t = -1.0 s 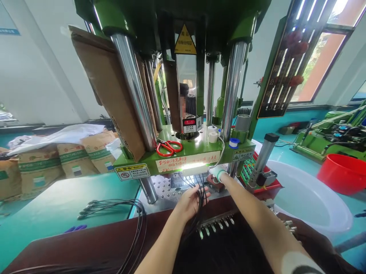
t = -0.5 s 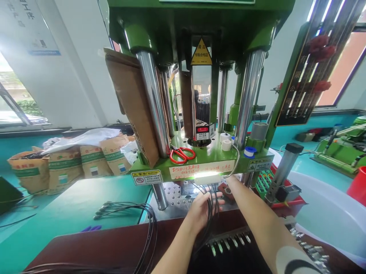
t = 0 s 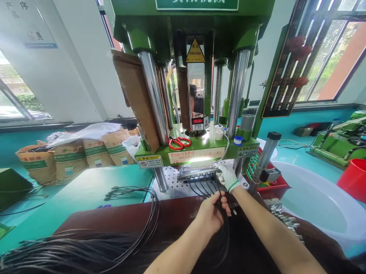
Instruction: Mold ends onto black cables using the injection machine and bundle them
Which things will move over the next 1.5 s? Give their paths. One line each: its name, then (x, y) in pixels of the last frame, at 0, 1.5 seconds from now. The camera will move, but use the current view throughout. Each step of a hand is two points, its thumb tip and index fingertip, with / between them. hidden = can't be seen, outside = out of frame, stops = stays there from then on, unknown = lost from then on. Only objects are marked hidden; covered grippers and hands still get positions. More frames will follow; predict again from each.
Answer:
bunch of black cables with molded ends: (223, 213) (154, 206)
slotted metal fixture bar: (198, 177) (211, 192)
left hand: (218, 192)/(222, 193) (116, 184)/(124, 190)
right hand: (218, 164)/(216, 167) (242, 206)/(231, 202)

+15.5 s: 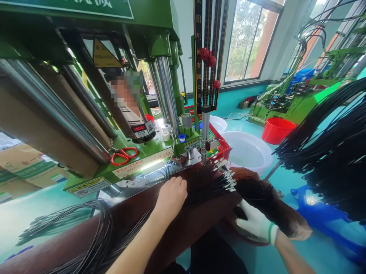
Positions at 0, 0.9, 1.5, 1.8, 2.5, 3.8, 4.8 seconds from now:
slotted metal fixture bar: hidden hidden hidden hidden hidden (177, 176) (194, 178)
bunch of black cables with metal plugs: hidden (218, 211) (211, 207) (215, 233) (211, 228) (174, 225) (193, 218)
left hand: (182, 186)/(183, 190) (187, 189)/(186, 189) (197, 211)/(199, 220) (215, 266)/(216, 253) (215, 210)/(219, 219) (176, 205)/(180, 212) (200, 208)/(201, 211)
right hand: (240, 218)/(232, 197) (227, 190)/(215, 187) (230, 186)/(215, 175) (206, 224)/(189, 228) (190, 195)/(180, 189) (191, 180)/(189, 179) (206, 192)/(201, 198)

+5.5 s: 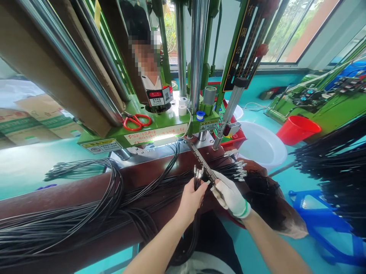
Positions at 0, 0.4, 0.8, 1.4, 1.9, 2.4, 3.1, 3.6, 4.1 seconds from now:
slotted metal fixture bar: (203, 164) (200, 167) (201, 163) (192, 165) (194, 167) (196, 171) (200, 171) (191, 169) (191, 169)
bunch of black cables with metal plugs: (197, 190) (195, 190) (182, 190) (187, 192) (189, 191) (189, 189) (184, 192) stops
left hand: (207, 181)/(202, 186) (207, 182)/(202, 187) (187, 175)/(190, 177) (194, 180)/(193, 185) (196, 179)/(197, 185) (196, 176)/(196, 183) (189, 176)/(189, 180) (193, 183)/(191, 189) (194, 186)/(191, 192)
right hand: (216, 178)/(208, 172) (213, 183)/(206, 173) (213, 177)/(208, 171) (208, 171)/(201, 167) (201, 174)/(199, 177) (206, 179)/(207, 186) (217, 185)/(211, 172) (197, 181)/(188, 176) (199, 188)/(190, 184)

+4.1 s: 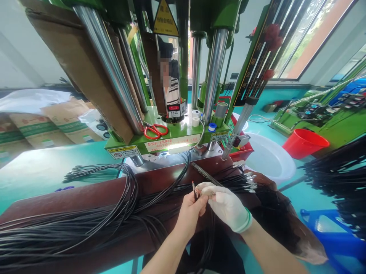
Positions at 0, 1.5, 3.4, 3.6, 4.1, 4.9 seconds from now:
slotted metal fixture bar: (210, 178) (210, 178) (210, 178) (210, 178) (216, 182) (225, 181)
bunch of black cables with metal plugs: (198, 202) (194, 202) (191, 204) (193, 203) (201, 198) (206, 198)
left hand: (207, 194)/(204, 200) (201, 190)/(199, 197) (200, 188)/(201, 192) (201, 187)/(201, 191) (212, 187)/(209, 192) (217, 189)/(214, 195)
right hand: (214, 197)/(207, 192) (208, 192)/(204, 186) unknown

